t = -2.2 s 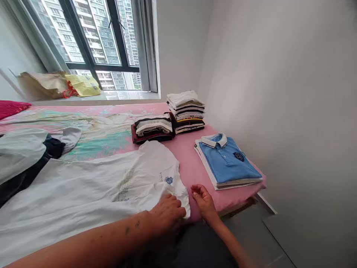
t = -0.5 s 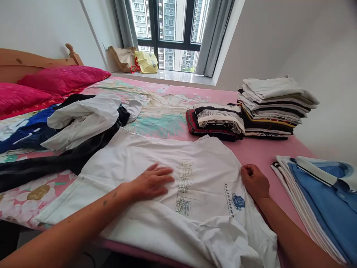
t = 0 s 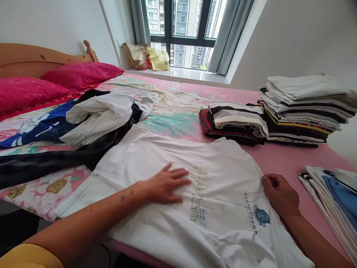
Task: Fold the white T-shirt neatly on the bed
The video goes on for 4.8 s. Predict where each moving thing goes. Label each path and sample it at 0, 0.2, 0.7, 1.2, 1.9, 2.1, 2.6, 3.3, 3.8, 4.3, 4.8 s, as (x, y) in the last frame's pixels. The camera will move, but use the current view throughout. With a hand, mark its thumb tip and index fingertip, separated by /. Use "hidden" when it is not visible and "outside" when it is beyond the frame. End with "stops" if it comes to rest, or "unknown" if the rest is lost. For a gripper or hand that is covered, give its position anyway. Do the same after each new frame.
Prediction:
white T-shirt with blue logo: (176, 192) (177, 190) (177, 188) (180, 186) (192, 178) (207, 190) (194, 201) (187, 191) (196, 205) (193, 202) (190, 192)
left hand: (181, 201)/(191, 182) (145, 147)/(147, 140) (146, 136)/(143, 131) (221, 178)/(227, 169) (263, 258)/(267, 238) (263, 250)/(268, 253) (245, 234)/(237, 228) (266, 228)/(253, 220) (296, 225)/(272, 221) (293, 240)/(269, 234) (303, 233)/(272, 235)
right hand: (264, 178)/(266, 178) (264, 178)/(266, 178) (261, 175)/(263, 176) (267, 173)/(266, 177) (275, 173)/(274, 175) (286, 177)/(283, 175) outside/(340, 267) outside outside outside outside

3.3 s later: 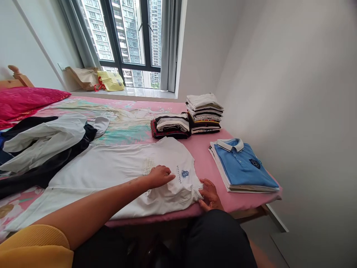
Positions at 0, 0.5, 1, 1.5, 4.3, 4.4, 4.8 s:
white T-shirt with blue logo: (131, 173) (129, 172) (131, 174) (130, 170) (125, 185) (126, 184) (129, 183)
left hand: (172, 176)/(170, 176) (162, 160)/(157, 163) (166, 168)/(160, 170) (171, 165)/(165, 172) (26, 223)/(24, 218) (28, 220)/(30, 212) (82, 218)/(97, 204)
right hand: (200, 200)/(197, 194) (202, 197)/(200, 194) (207, 199)/(202, 195) (202, 197)/(202, 199) (199, 204)/(201, 208) (200, 203)/(201, 206) (201, 200)/(202, 200)

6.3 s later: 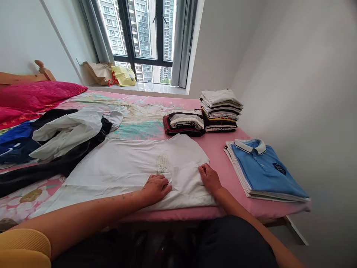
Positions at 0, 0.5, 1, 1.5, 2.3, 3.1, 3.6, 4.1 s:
left hand: (171, 186)/(166, 190) (171, 183)/(171, 185) (172, 178)/(171, 179) (173, 178)/(171, 180) (175, 176)/(171, 181) (171, 174)/(170, 178) (171, 178)/(175, 174) (174, 188)/(177, 178)
right hand: (201, 165)/(202, 169) (200, 167)/(201, 170) (199, 169)/(200, 171) (200, 167)/(200, 170) (186, 169)/(185, 167) (200, 170)/(203, 175) (200, 174)/(204, 179) (202, 176)/(207, 180)

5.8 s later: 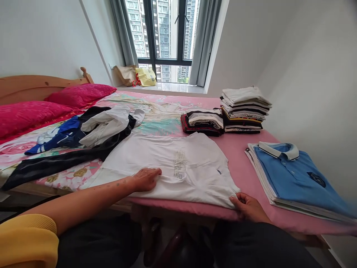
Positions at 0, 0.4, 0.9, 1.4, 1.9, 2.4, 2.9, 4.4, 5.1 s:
white T-shirt with blue logo: (165, 164) (164, 167) (163, 169) (161, 167) (164, 163) (171, 159) stops
left hand: (152, 181)/(160, 176) (114, 179)/(122, 174) (103, 174)/(107, 174) (119, 177)/(124, 175) (172, 191)/(183, 189) (180, 194)/(190, 192) (194, 190)/(202, 178) (195, 186)/(201, 174) (195, 189)/(203, 177)
right hand: (230, 196)/(234, 203) (230, 198)/(233, 204) (230, 199)/(232, 206) (230, 198)/(232, 205) (231, 195)/(235, 203) (237, 196)/(237, 199) (237, 201)/(243, 209) (228, 190)/(226, 179) (245, 179)/(241, 177)

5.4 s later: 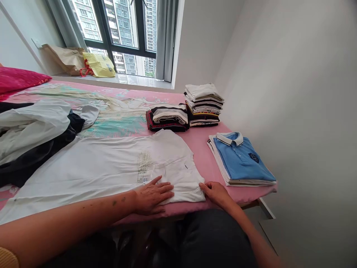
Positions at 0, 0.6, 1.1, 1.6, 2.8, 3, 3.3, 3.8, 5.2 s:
white T-shirt with blue logo: (126, 168) (134, 158) (144, 157) (151, 167) (138, 185) (139, 185) (140, 185) (136, 179) (137, 174)
left hand: (164, 210)/(176, 197) (179, 154)/(185, 152) (184, 142)/(187, 143) (203, 141)/(206, 136) (41, 210)/(51, 204) (87, 216)/(100, 209) (97, 220)/(108, 202) (103, 213)/(118, 211) (99, 199)/(104, 182)
right hand: (200, 182)/(205, 192) (198, 187)/(198, 184) (199, 185)/(197, 185) (229, 181)/(230, 184) (181, 192)/(178, 184) (181, 192)/(178, 184) (181, 192)/(178, 184) (180, 188)/(177, 181) (181, 186)/(178, 179)

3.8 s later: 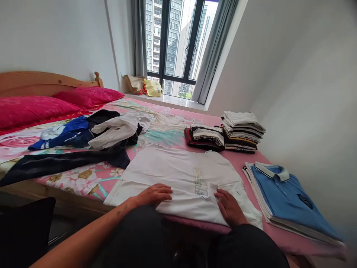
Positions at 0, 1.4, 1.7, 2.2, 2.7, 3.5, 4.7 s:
left hand: (164, 198)/(172, 201) (154, 188)/(157, 176) (153, 187)/(157, 175) (153, 185)/(157, 174) (153, 185)/(157, 174) (151, 184)/(157, 172) (154, 188)/(157, 177)
right hand: (219, 203)/(215, 196) (221, 201)/(217, 193) (219, 200)/(218, 188) (219, 199)/(218, 186) (217, 197)/(219, 183) (277, 226)/(273, 222) (246, 218)/(241, 214)

